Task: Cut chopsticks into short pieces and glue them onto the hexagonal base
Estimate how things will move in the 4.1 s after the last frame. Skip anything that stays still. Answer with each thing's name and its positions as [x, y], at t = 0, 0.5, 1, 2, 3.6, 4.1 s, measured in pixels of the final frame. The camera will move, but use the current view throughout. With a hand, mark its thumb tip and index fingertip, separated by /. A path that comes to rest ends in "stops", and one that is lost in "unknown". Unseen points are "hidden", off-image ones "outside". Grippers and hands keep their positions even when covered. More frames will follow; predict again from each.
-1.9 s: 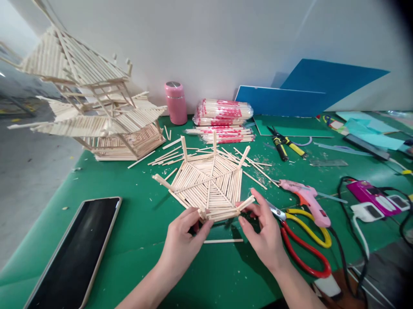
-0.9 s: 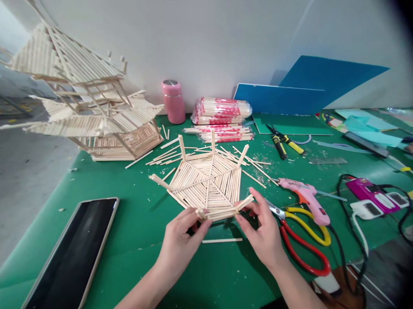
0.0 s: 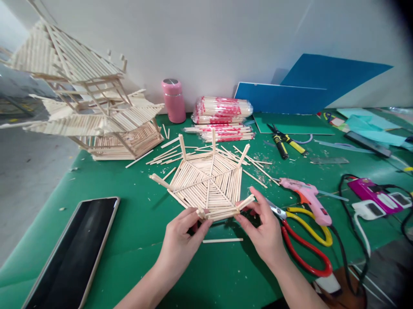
left hand: [209, 220]/[210, 222] [209, 220]/[210, 223] [208, 219]/[210, 221] [209, 223]/[208, 222] outside outside

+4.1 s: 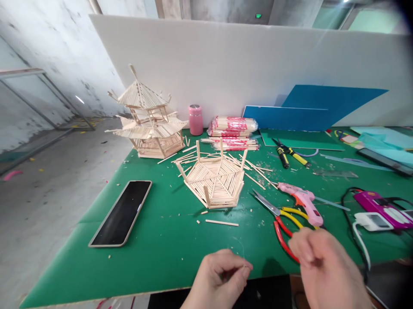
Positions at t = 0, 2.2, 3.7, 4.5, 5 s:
short wooden chopstick piece: [222, 223] [222, 223] [219, 225] [248, 224] [247, 223]
left hand: [250, 266]/[254, 280] [201, 217]/[200, 203] [203, 218]/[203, 223] [185, 223]/[188, 215] [203, 270]/[192, 294]
right hand: [315, 236]/[317, 266] [279, 209]/[283, 193] [226, 226]/[225, 229] [258, 227]/[260, 224] [198, 301]/outside

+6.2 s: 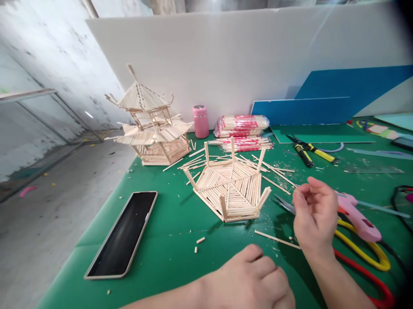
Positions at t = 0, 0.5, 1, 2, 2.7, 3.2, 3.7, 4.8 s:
left hand: [287, 290]/[276, 292] [249, 274]/[235, 270] [195, 209]/[203, 200] [229, 213]/[231, 208] stops
right hand: [295, 192]/[308, 182] [291, 196]/[298, 181] [284, 199]/[284, 184] [256, 214]/[254, 202] [256, 213]/[253, 201] [255, 213]/[253, 204] [256, 211]/[253, 205] [255, 209]/[253, 206]

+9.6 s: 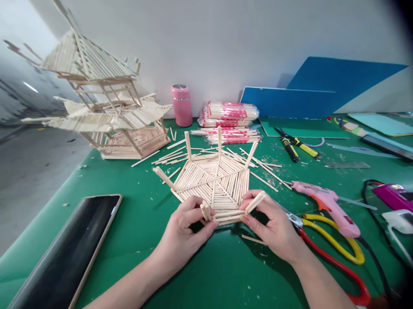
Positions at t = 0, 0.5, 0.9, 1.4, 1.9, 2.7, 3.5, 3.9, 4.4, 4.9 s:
pink hot glue gun: [327, 202] [327, 202] [327, 202] [327, 202] [327, 202] [327, 202] [327, 202] [327, 202] [331, 192] [330, 187]
right hand: [244, 215]/[242, 213] [244, 216]/[242, 215] [245, 216]/[242, 213] [245, 215]/[242, 212] [245, 215]/[242, 212] [244, 220]/[241, 208] [245, 215]/[242, 212] [306, 214]/[302, 203] [336, 206]/[340, 200] [316, 230]/[313, 219]

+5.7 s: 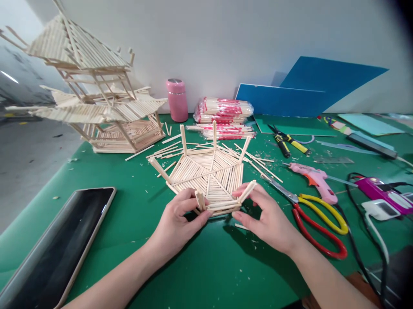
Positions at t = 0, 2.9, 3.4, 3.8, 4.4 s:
right hand: [236, 214]/[234, 197] [337, 185]/[348, 165] [253, 206]/[248, 180] [236, 208]/[233, 201] [236, 207]/[233, 201]

